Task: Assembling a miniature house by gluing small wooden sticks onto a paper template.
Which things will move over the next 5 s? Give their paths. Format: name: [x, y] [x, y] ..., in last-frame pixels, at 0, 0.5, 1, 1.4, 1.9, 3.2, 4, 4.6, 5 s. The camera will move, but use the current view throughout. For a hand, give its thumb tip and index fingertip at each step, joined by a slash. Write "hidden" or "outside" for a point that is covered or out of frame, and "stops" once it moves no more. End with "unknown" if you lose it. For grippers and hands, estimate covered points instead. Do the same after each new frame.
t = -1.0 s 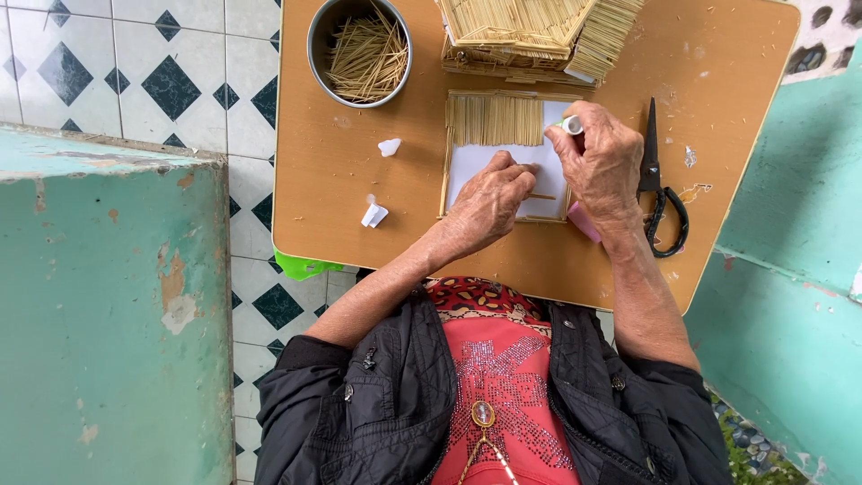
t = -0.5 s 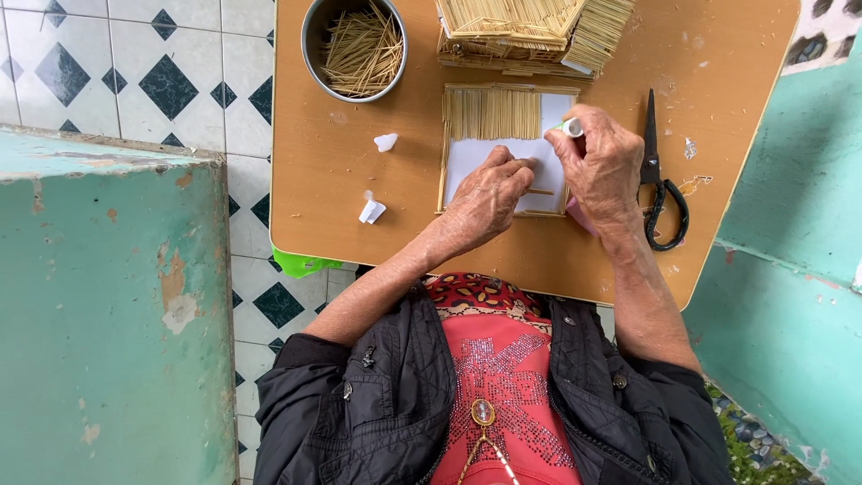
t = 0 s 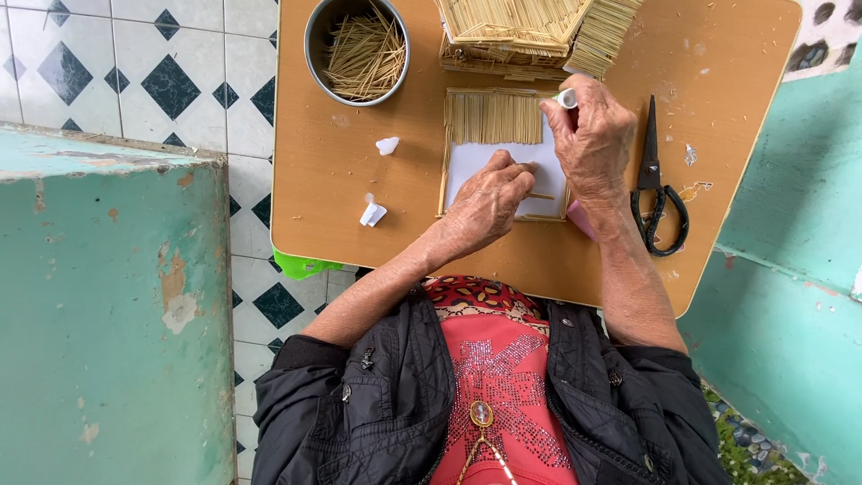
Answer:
green and white glue stick: [564, 100] [569, 129] [569, 102] [567, 138] [570, 143] [659, 66] stops
small bunch of thin wooden sticks: [537, 197] [537, 197] [538, 197] [537, 199] [537, 198] [550, 176] [551, 147] [539, 157] [539, 171]
single thin wooden stick: hidden hidden hidden hidden hidden hidden hidden [601, 139] [571, 129]
left hand: [505, 190]/[516, 195] [503, 192]/[518, 193] [506, 191]/[520, 193] [503, 194]/[516, 197] [519, 192]/[519, 199] [527, 172]/[529, 178] [541, 159]/[553, 166] [530, 167]/[538, 174] [529, 174]/[531, 181]
right hand: [544, 95]/[564, 90] [548, 124]/[569, 118] [548, 96]/[568, 94] [545, 132]/[568, 126] [549, 140]/[569, 135] [645, 93]/[696, 54] [555, 150]/[558, 157] [586, 145]/[582, 155] [579, 133]/[580, 136]

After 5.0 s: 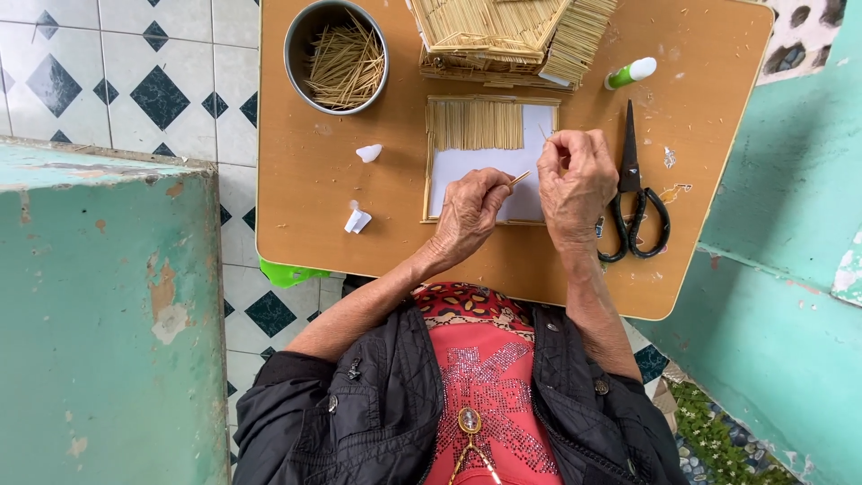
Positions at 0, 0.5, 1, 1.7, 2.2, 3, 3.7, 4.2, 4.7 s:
single thin wooden stick: [547, 137] [552, 135] [530, 125] [524, 123] stops
right hand: [555, 141]/[556, 144] [550, 142]/[558, 132] [530, 137]/[543, 128] [530, 128]/[538, 126] [539, 129]/[527, 131] [540, 141]/[530, 133] [532, 143]/[524, 129] [538, 149]/[534, 130] [528, 146]/[525, 131]

